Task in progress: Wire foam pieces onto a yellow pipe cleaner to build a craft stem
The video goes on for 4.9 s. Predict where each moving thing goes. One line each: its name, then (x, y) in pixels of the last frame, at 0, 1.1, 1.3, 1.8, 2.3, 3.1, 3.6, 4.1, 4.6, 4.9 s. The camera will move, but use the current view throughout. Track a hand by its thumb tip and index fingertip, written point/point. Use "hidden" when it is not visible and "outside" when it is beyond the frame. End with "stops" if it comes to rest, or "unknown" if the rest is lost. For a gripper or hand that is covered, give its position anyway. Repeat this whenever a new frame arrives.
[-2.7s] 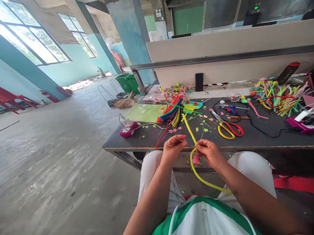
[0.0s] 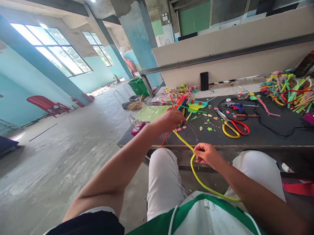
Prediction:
yellow pipe cleaner with thin wire: (193, 155) (194, 154) (197, 147) (195, 146) (198, 139) (198, 140) (197, 141) (194, 143) stops
left hand: (183, 122)/(187, 122) (184, 120)/(188, 120) (176, 111)/(177, 104) (180, 117)/(183, 118) (186, 125)/(191, 124) (194, 132)/(194, 134) (193, 132)/(191, 128) (186, 127)/(187, 125) (182, 124)/(184, 123) (180, 124)/(182, 123)
right hand: (193, 152)/(195, 153) (194, 149)/(196, 151) (198, 143)/(200, 145) (196, 142)/(197, 144) (201, 137)/(203, 138) (201, 137)/(203, 138) (199, 139)/(201, 140) (197, 140)/(199, 142) stops

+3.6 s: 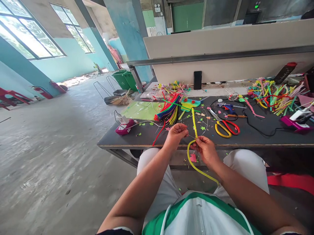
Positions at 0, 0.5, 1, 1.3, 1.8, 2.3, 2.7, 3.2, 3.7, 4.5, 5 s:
yellow pipe cleaner with thin wire: (193, 141) (191, 143) (190, 144) (191, 144) (197, 138) (192, 134) (190, 133) (191, 134) (194, 138) (196, 140) (193, 137)
left hand: (189, 131)/(187, 128) (182, 126)/(183, 124) (178, 123)/(179, 122) (176, 122)/(178, 121) (201, 142)/(199, 137) (195, 135)/(196, 133) (193, 134)/(193, 133) (194, 135)/(194, 134) (198, 139)/(198, 139) (200, 142)/(200, 142) (197, 139)/(197, 139)
right hand: (196, 139)/(197, 140) (193, 141)/(195, 142) (193, 142)/(194, 143) (193, 141)/(194, 142) (201, 137)/(203, 136) (196, 138)/(196, 134) (205, 131)/(205, 131) (207, 130)/(206, 133) (222, 122)/(223, 116) (228, 121)/(224, 119) (226, 119)/(220, 120)

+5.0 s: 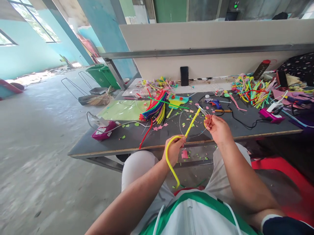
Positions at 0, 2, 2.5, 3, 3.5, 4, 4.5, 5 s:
yellow pipe cleaner with thin wire: (182, 136) (156, 128) (164, 130) (178, 135) (184, 137) (184, 138) (186, 141) (181, 136)
left hand: (186, 138)/(187, 137) (162, 128)/(164, 129) (169, 133)/(170, 135) (182, 136)/(181, 135) (186, 139)/(186, 139) (186, 139)/(186, 140) (188, 142)/(189, 143) (183, 137)/(184, 138)

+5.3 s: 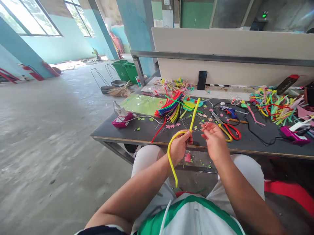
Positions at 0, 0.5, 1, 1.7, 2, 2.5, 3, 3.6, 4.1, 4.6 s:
yellow pipe cleaner with thin wire: (187, 131) (188, 133) (193, 134) (188, 139) (188, 140) (193, 136) (193, 134) (196, 138) (196, 143) (199, 144)
left hand: (190, 132)/(191, 132) (191, 134)/(193, 132) (196, 137)/(198, 130) (173, 121)/(174, 119) (173, 122)/(172, 120) (189, 132)/(187, 133) (193, 134)/(191, 135) (196, 138)/(195, 139) (196, 144)/(195, 145) (198, 146)/(199, 148)
right hand: (206, 130)/(208, 124) (191, 135)/(192, 135) (195, 133)/(194, 134) (190, 138)/(191, 140) (190, 139)/(190, 140) (194, 135)/(194, 137) (196, 135)/(194, 134) (197, 134)/(198, 133) (197, 138)/(197, 137) (199, 139)/(196, 137)

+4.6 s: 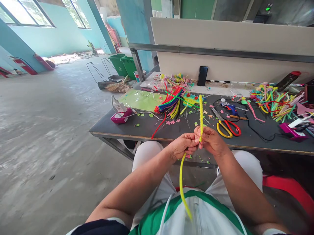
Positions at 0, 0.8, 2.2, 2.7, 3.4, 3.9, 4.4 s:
yellow pipe cleaner with thin wire: (200, 139) (195, 129) (195, 133) (193, 132) (194, 131) (200, 129) (196, 132)
left hand: (200, 141)/(201, 143) (194, 133)/(193, 133) (195, 132)/(195, 137) (194, 132)/(193, 137) (194, 131)/(193, 133) (197, 136)/(200, 136) (196, 133)/(196, 136)
right hand: (200, 134)/(197, 132) (195, 132)/(196, 131) (196, 133)/(198, 133) (194, 131)/(196, 131) (197, 130)/(197, 130) stops

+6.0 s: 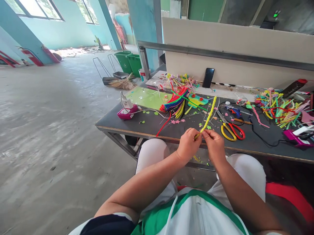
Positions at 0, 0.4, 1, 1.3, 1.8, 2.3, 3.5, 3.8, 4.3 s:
left hand: (200, 135)/(200, 140) (201, 138)/(201, 142) (204, 135)/(202, 137) (203, 135)/(201, 137) (206, 137)/(205, 140) (203, 134)/(202, 136) (204, 134)/(204, 138) (205, 135)/(205, 138) (202, 128)/(202, 130)

